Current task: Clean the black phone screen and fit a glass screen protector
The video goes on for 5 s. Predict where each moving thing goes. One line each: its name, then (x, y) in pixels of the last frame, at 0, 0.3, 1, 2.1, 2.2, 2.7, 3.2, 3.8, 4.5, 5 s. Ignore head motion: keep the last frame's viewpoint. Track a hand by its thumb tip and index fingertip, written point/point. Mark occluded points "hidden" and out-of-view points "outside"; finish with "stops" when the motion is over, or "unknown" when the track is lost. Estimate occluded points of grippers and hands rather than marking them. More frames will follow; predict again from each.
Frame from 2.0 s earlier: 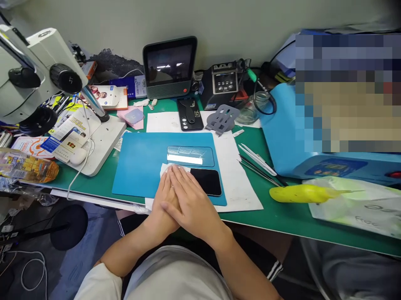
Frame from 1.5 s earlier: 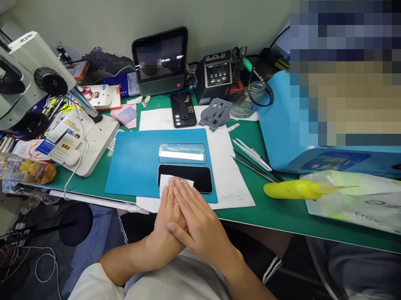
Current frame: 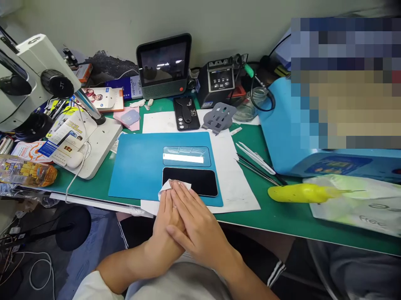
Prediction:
white cleaning wipe: (170, 186) (213, 182) (167, 169) (201, 168) (195, 169) (157, 180) (208, 185) (174, 175) (161, 183) (148, 166)
right hand: (167, 224)/(170, 188) (197, 220)/(207, 186) (169, 194)/(170, 167) (196, 199)/(197, 169) (192, 198)/(193, 169) (161, 210)/(161, 178) (194, 223)/(206, 188) (175, 205)/(180, 173) (194, 163)/(188, 144) (195, 161)/(186, 143)

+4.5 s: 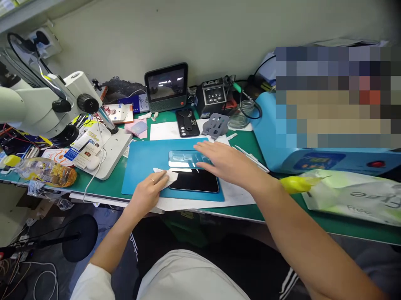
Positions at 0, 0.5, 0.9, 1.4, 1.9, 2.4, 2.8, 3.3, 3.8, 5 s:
white cleaning wipe: (169, 177) (154, 163) (146, 162) stops
glass screen protector: (187, 159) (187, 158) (186, 153) (193, 165) (194, 167) (198, 174) (199, 182) (196, 180) stops
left hand: (156, 184)/(169, 177) (155, 163)/(159, 157) (174, 162)/(175, 142) (181, 174)/(184, 150) (184, 178)/(188, 145) (186, 184)/(189, 159) (183, 194)/(183, 168) (182, 193)/(181, 166) (180, 192)/(179, 167) (180, 190)/(180, 168)
right hand: (197, 162)/(191, 147) (198, 163)/(189, 147) (198, 160)/(193, 143) (206, 175)/(201, 156) (218, 159)/(204, 164) (221, 160)/(205, 169) (213, 202)/(210, 171) (210, 190)/(211, 169) stops

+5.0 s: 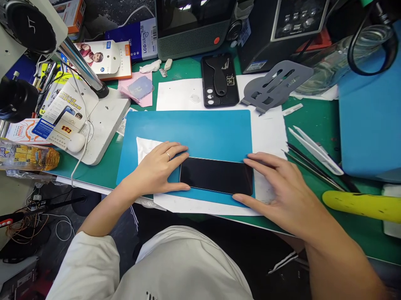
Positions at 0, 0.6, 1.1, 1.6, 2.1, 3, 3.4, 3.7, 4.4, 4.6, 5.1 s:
white cleaning wipe: (145, 149) (145, 149) (145, 149) (145, 149) (145, 149) (145, 149) (145, 149) (145, 149) (150, 144) (170, 153) (174, 155)
left hand: (192, 189)/(194, 158) (192, 187)/(193, 155) (192, 187)/(194, 156) (192, 188)/(195, 155) (193, 179)/(195, 150) (188, 184)/(192, 157) (188, 186)/(192, 159) (192, 192)/(195, 158) (152, 154)/(153, 158) (165, 163)/(164, 170) (178, 167)/(176, 171)
right hand: (235, 191)/(240, 159) (235, 191)/(241, 157) (235, 191)/(240, 157) (235, 190)/(240, 155) (237, 198)/(281, 151) (237, 190)/(261, 153) (234, 190)/(250, 157) (235, 191)/(246, 157) (265, 179)/(265, 171) (266, 178)/(266, 170) (263, 181)/(255, 172)

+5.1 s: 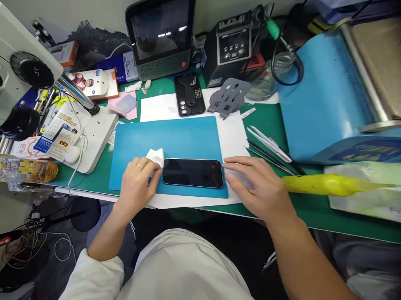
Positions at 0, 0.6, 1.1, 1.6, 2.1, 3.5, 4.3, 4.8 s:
white cleaning wipe: (155, 158) (157, 161) (157, 160) (158, 160) (165, 164) (188, 166) (173, 169) (167, 167)
left hand: (159, 168)/(159, 172) (172, 185)/(164, 166) (170, 182)/(167, 165) (170, 188)/(167, 167) (170, 192)/(172, 167) (191, 189)/(199, 169) (176, 191)/(183, 169) (159, 193)/(177, 171)
right hand: (228, 173)/(219, 167) (225, 174)/(218, 166) (226, 174)/(218, 165) (226, 174)/(219, 166) (225, 173)/(219, 164) (239, 171)/(227, 161) (236, 170)/(225, 155) (234, 170)/(224, 156)

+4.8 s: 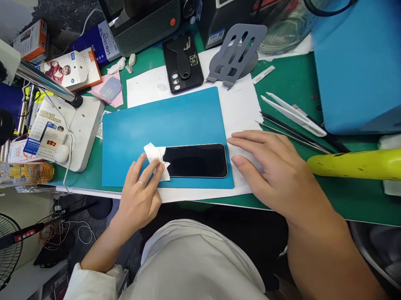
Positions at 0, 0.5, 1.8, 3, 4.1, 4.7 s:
white cleaning wipe: (157, 160) (160, 164) (213, 138) (210, 145) (147, 170) (149, 169)
glass screen protector: (193, 161) (193, 161) (193, 161) (193, 161) (179, 166) (178, 165)
left hand: (152, 189)/(167, 164) (158, 196)/(170, 171) (222, 173)/(222, 146) (241, 199)/(222, 156) (153, 176)/(152, 160) (155, 175)/(154, 153)
right hand: (235, 157)/(222, 141) (236, 161)/(221, 143) (255, 153)/(231, 140) (236, 155)/(227, 134) (157, 183)/(152, 155) (163, 178)/(159, 157)

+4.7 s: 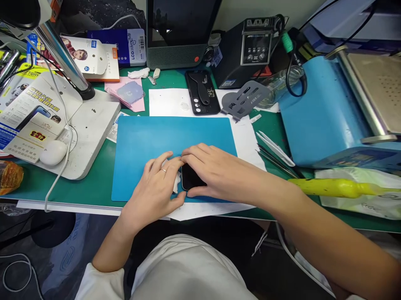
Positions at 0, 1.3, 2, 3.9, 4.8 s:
white cleaning wipe: (177, 180) (175, 179) (173, 177) (166, 175) (181, 159)
glass screen protector: (193, 178) (192, 177) (191, 177) (212, 145) (212, 145)
left hand: (181, 188)/(188, 163) (182, 186)/(184, 164) (188, 188)/(187, 163) (161, 167)/(157, 169) (184, 161)/(186, 154)
right hand: (186, 191)/(184, 168) (188, 190)/(190, 172) (192, 184)/(188, 171) unknown

